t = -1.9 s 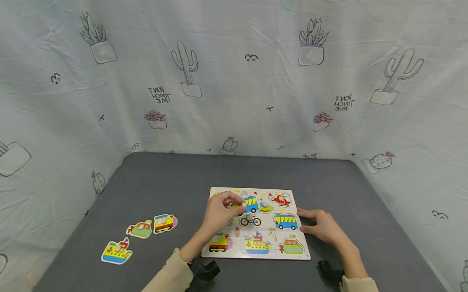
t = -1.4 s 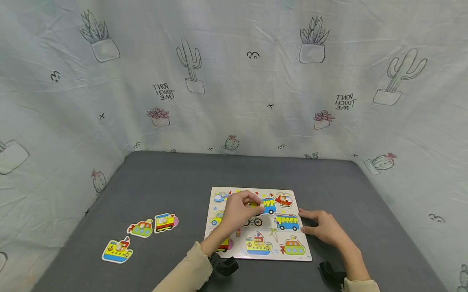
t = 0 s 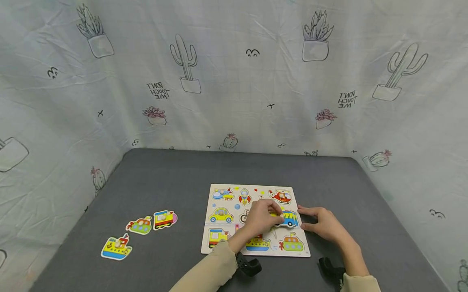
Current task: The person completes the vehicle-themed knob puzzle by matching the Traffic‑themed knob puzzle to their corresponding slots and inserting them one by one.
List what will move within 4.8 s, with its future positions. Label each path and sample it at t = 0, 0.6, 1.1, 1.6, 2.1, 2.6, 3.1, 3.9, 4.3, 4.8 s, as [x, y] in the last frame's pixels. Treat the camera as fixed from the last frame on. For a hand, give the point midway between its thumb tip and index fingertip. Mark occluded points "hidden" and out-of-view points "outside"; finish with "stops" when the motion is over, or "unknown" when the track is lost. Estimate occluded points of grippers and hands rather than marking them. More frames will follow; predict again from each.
left hand: [283, 218] [286, 219] [286, 219] [285, 219] [285, 219] [285, 220] [285, 220] [210, 203] [156, 215] [155, 222]

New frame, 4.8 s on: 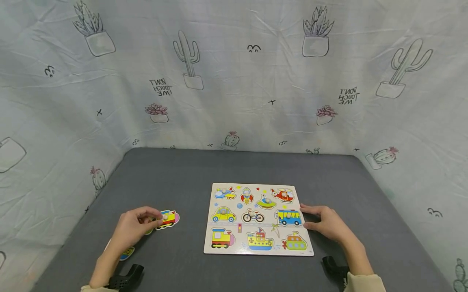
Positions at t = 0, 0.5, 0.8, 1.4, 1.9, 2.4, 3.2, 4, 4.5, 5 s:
yellow and red train puzzle piece: [167, 219] [167, 219] [168, 219] [167, 218] [167, 217] [167, 218] [177, 217] [207, 217] [219, 234] [221, 238]
left hand: [157, 222] [162, 220] [163, 219] [163, 218] [161, 218] [162, 218] [172, 217] [203, 217] [216, 233] [219, 237]

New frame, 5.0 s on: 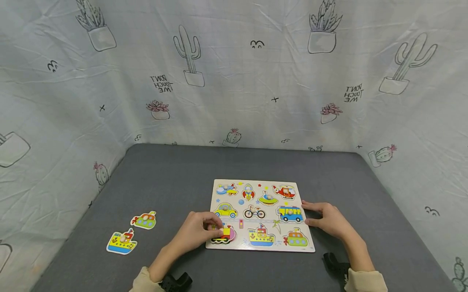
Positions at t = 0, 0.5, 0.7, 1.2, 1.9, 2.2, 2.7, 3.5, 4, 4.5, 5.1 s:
left hand: [220, 233] [222, 233] [223, 234] [222, 235] [222, 232] [222, 232] [222, 232] [185, 220] [121, 236] stops

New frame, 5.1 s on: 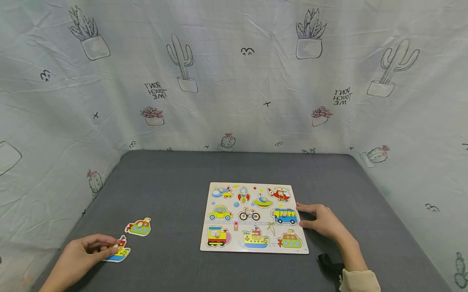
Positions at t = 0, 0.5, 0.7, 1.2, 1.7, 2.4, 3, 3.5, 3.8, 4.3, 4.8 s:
yellow and blue ship puzzle piece: [116, 250] [115, 248] [120, 245] [138, 235] [167, 231] [211, 228] [241, 230] [254, 236] stops
left hand: [115, 247] [111, 244] [114, 241] [132, 233] [162, 230] [209, 227] [240, 229] [254, 234] [257, 237] stops

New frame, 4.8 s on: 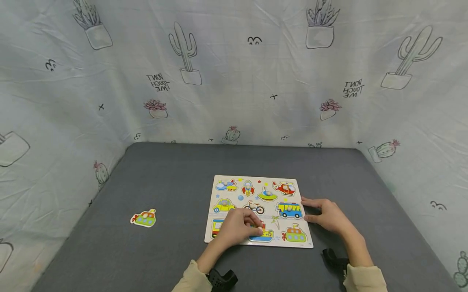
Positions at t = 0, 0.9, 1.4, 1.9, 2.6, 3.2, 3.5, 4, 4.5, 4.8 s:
green submarine puzzle piece: [144, 218] [144, 218] [144, 218] [144, 218] [144, 219] [144, 220] [144, 218] [161, 214] [185, 207] [207, 209]
left hand: [260, 232] [255, 226] [151, 212] [140, 219] [143, 220] [141, 219] [141, 218] [159, 214] [183, 206] [204, 208]

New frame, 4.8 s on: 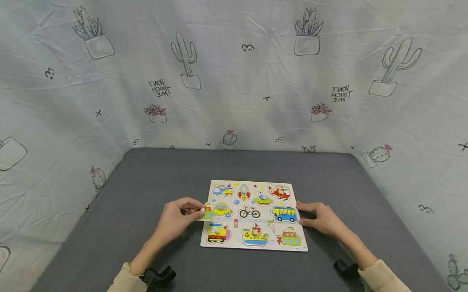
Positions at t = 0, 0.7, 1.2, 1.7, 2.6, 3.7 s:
green submarine puzzle piece: [203, 213] [242, 216] [267, 225] [287, 240] stops
left hand: [200, 212] [241, 216] [267, 224] [286, 238] [289, 241] [243, 214]
right hand: [296, 216] [295, 216] [295, 216] [295, 218] [296, 218] [298, 205]

